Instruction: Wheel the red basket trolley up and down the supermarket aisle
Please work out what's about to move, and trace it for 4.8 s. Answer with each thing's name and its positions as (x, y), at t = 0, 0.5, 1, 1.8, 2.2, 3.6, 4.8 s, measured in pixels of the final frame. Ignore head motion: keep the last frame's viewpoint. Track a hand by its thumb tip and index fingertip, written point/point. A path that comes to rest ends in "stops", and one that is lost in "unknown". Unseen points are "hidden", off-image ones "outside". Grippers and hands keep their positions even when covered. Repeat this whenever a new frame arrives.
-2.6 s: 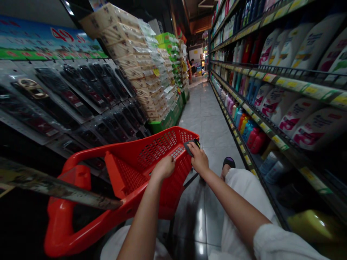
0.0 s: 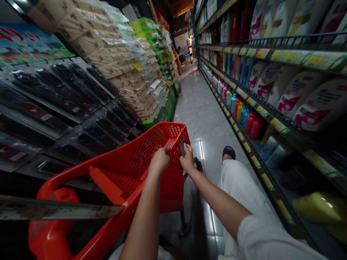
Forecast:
red basket trolley: (138, 176) (139, 173) (142, 168) (143, 170) (141, 171) (108, 213) (116, 190)
dark scouring sponge: (183, 148) (181, 152) (179, 151) (178, 146) (179, 146) (153, 172) (183, 145)
left hand: (167, 157)/(173, 153) (167, 153)/(173, 149) (170, 147)/(173, 145) (149, 180)/(154, 180) (146, 180)/(153, 181) outside/(57, 206) (18, 202)/(90, 196)
right hand: (183, 158)/(183, 144) (181, 161)/(180, 147) (179, 163)/(177, 147) (183, 159)/(171, 145) (185, 160)/(171, 147) (161, 183)/(144, 171) (184, 153)/(182, 140)

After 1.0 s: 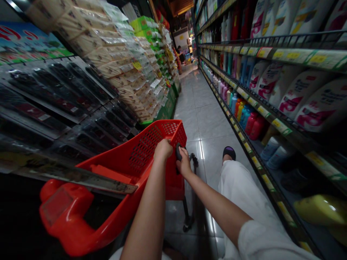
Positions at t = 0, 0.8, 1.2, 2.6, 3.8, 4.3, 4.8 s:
red basket trolley: (141, 170) (142, 172) (140, 173) (104, 220) (113, 196) (118, 185) (122, 178)
dark scouring sponge: (179, 152) (178, 147) (179, 147) (153, 174) (183, 146) (164, 164) (180, 149)
left hand: (170, 148)/(173, 146) (148, 182)/(153, 183) (145, 183)/(152, 184) outside/(50, 213) (7, 211)/(85, 202) (40, 181)/(100, 185) (41, 181)/(102, 181)
right hand: (179, 164)/(177, 148) (183, 161)/(170, 146) (185, 162)/(171, 148) (161, 185)/(143, 173) (184, 154)/(182, 141) (168, 175)/(159, 162) (180, 157)/(176, 145)

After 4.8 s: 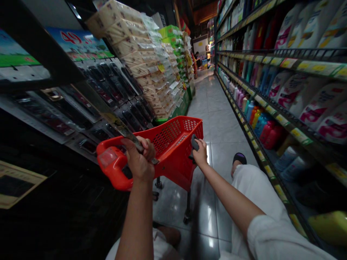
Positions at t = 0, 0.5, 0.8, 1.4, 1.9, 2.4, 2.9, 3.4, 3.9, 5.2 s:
red basket trolley: (162, 149) (160, 151) (160, 151) (160, 150) (162, 149) (164, 147) (167, 145) (168, 144) (168, 144) (165, 145)
dark scouring sponge: (195, 144) (177, 160) (184, 165) (184, 159) (185, 167) (191, 150) (192, 152) (192, 143) (189, 150) (187, 170)
left hand: (120, 137)/(146, 150) (121, 135)/(146, 149) (119, 137)/(145, 149) (119, 136)/(143, 149) (120, 133)/(145, 148) (123, 132)/(147, 148) (122, 132)/(148, 150) (124, 131)/(149, 149) (124, 131)/(149, 148) (126, 126)/(149, 141)
right hand: (194, 151)/(192, 140) (180, 171)/(171, 160) (188, 177)/(175, 168) (190, 167)/(179, 162) (192, 179)/(179, 171) (189, 155)/(192, 143) (190, 162)/(190, 148) (191, 150)/(193, 139) (189, 160)/(188, 146) (188, 179)/(185, 164)

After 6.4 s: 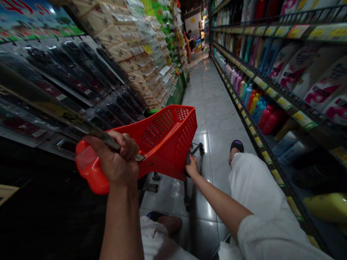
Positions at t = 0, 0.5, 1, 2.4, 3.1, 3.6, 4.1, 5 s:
red basket trolley: (152, 144) (153, 144) (153, 144) (138, 149) (134, 154) (134, 154) (138, 150) (138, 152)
dark scouring sponge: (188, 160) (189, 160) (184, 171) (156, 153) (174, 135) (155, 160) (160, 161) (187, 178)
left hand: (84, 128)/(124, 148) (82, 129)/(124, 149) (85, 128)/(123, 145) (81, 133)/(122, 145) (75, 139)/(120, 149) (75, 136)/(121, 147) (83, 130)/(123, 143) (81, 134)/(124, 142)
right hand: (187, 166)/(188, 155) (187, 165)/(187, 154) (180, 178)/(185, 164) (166, 163)/(149, 150) (178, 145)/(164, 134) (163, 177)/(146, 165) (168, 173)/(152, 168) (191, 184)/(183, 180)

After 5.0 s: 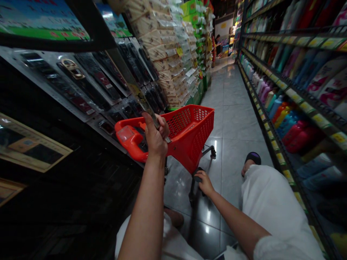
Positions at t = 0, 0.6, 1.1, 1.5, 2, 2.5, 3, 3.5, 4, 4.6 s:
dark scouring sponge: (197, 176) (182, 151) (188, 135) (203, 124) (194, 138) (203, 134) (192, 142) (193, 155) (199, 145) (203, 139)
left hand: (142, 112)/(163, 126) (141, 109)/(161, 127) (137, 115)/(160, 132) (137, 118)/(160, 135) (139, 115)/(161, 132) (137, 115)/(159, 134) (138, 113)/(160, 131) stops
right hand: (201, 183)/(193, 177) (186, 161)/(178, 149) (193, 144)/(182, 133) (206, 131)/(199, 122) (193, 149)/(191, 132) (204, 143)/(201, 129) (191, 154)/(189, 138) (196, 165)/(185, 157) (199, 155)/(196, 141) (199, 147)/(203, 133)

